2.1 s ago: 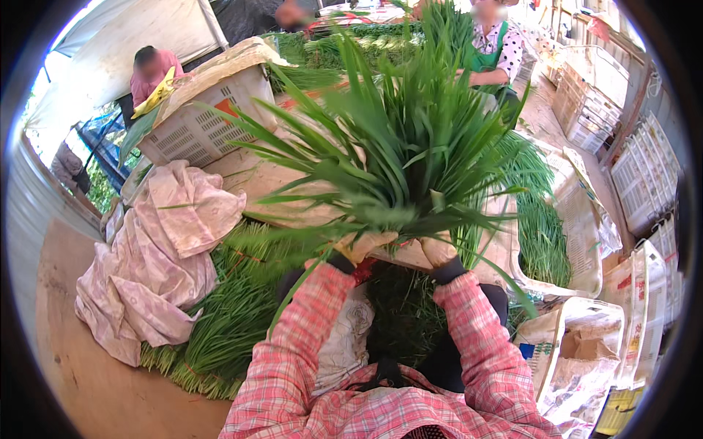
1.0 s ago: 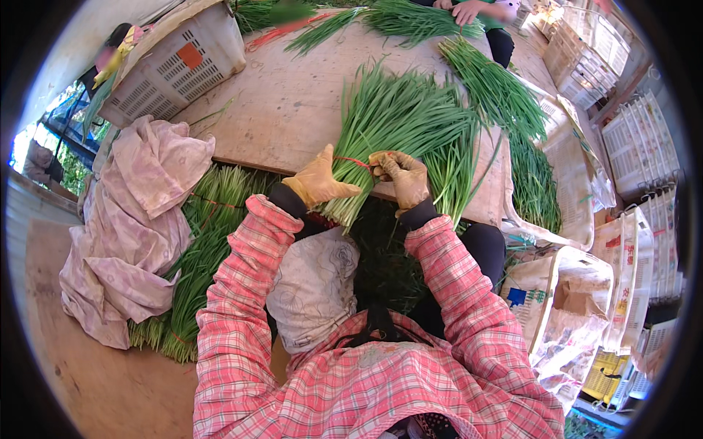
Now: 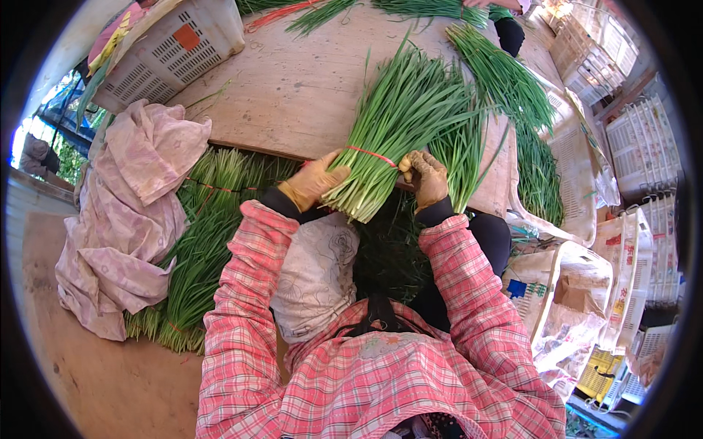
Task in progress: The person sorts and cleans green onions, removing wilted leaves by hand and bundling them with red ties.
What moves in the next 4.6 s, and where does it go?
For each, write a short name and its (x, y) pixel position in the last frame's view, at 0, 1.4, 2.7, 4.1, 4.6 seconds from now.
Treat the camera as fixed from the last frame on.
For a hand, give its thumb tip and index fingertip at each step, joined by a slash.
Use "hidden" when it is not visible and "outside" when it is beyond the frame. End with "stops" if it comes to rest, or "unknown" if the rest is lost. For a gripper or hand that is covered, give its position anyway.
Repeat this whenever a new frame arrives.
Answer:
large bundle of green onions: (398, 126) (403, 114) (385, 109) (401, 117) (400, 119)
red tie: (373, 155) (375, 146) (349, 150) hidden (361, 161)
left hand: (349, 170)/(353, 153) (365, 152)/(362, 130) (357, 166)/(324, 122) (363, 161)/(338, 128) (369, 174)/(339, 134)
right hand: (414, 152)/(406, 159) (408, 151)/(397, 154) (365, 153)/(368, 156) (374, 161)/(367, 171) (384, 162)/(378, 166)

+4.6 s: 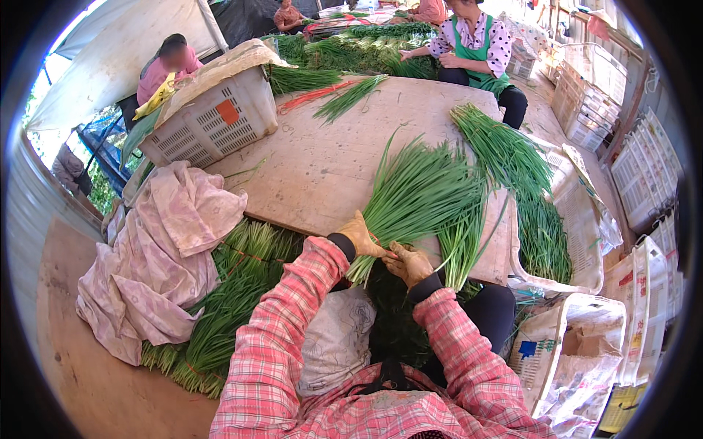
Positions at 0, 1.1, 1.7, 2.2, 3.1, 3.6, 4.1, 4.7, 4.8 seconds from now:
large bundle of green onions: (409, 203) (343, 295) (335, 296) (328, 299) (329, 301) (331, 296) stops
left hand: (382, 252)/(357, 217) (307, 362)/(267, 321) (307, 357)/(270, 313) (288, 321)/(282, 312) (294, 322)/(290, 315) (289, 320)/(284, 311) stops
right hand: (395, 242)/(390, 245) (434, 321)/(429, 311) (427, 312)/(423, 304) (408, 337)/(407, 329) (390, 313)/(387, 309) (409, 296)/(411, 287) (416, 291)/(416, 289) (398, 300)/(400, 287) (395, 304)/(396, 286)

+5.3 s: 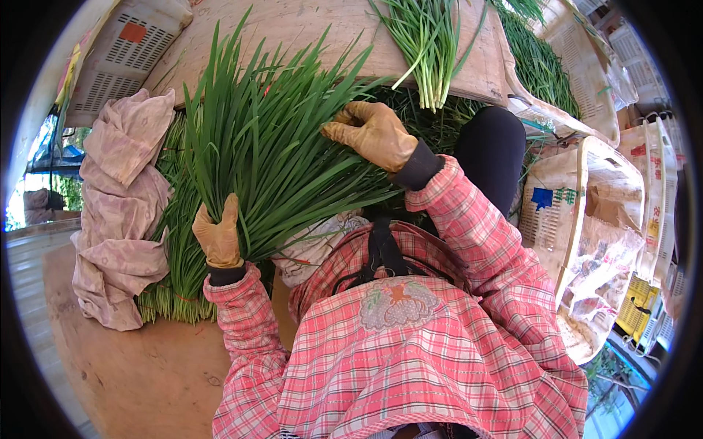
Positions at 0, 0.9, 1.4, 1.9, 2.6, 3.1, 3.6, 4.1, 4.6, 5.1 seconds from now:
large bundle of green onions: (269, 151) (274, 147) (276, 144) (285, 149) (282, 155) (273, 151) (285, 154) (276, 152) stops
right hand: (328, 133)/(332, 128) (344, 141)/(345, 135) (370, 177)/(372, 167) (435, 154)/(434, 144) (341, 133)/(346, 130) (358, 100)/(367, 82) (407, 62)/(402, 73) (357, 176)/(369, 190) (368, 93)/(377, 84) (418, 64)/(403, 68)

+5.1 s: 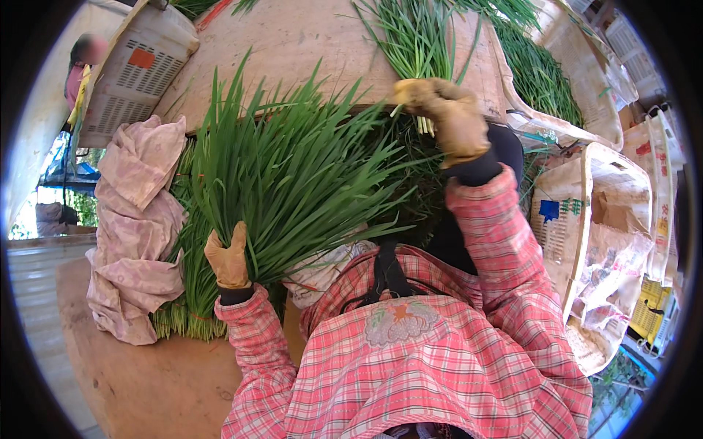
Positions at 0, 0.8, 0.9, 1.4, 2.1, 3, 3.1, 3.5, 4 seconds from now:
large bundle of green onions: (283, 181) (283, 176) (284, 177) (282, 176) (277, 180) (277, 180) (281, 181) (292, 181) (299, 180)
right hand: (411, 92)/(398, 96) (384, 186)/(385, 170) (379, 187)/(379, 174) (379, 195)/(379, 179) (412, 207)/(415, 197) (423, 217)/(422, 200) (402, 212)/(405, 193) (418, 170)/(415, 177) (440, 143)/(441, 132)

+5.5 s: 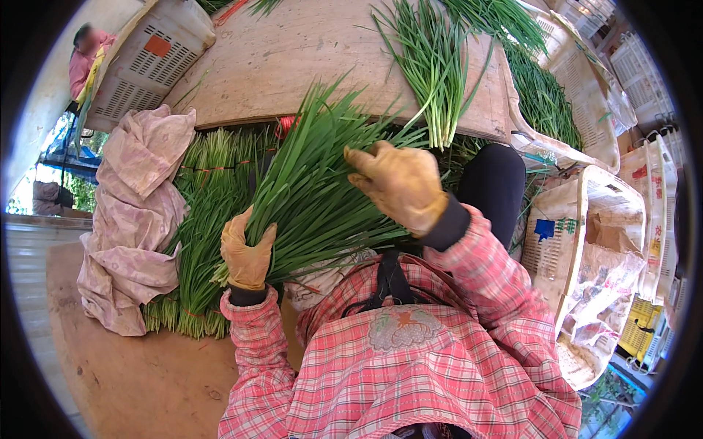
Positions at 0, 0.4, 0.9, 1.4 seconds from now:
large bundle of green onions: (316, 195) (326, 197) (321, 220) (325, 224)
left hand: (271, 228)/(254, 206) (287, 246)/(272, 210) (324, 271)/(319, 234) (320, 272)/(316, 244)
right hand: (361, 174)/(357, 154) (430, 171)/(431, 166) (385, 237)/(377, 212) (392, 203)/(394, 189)

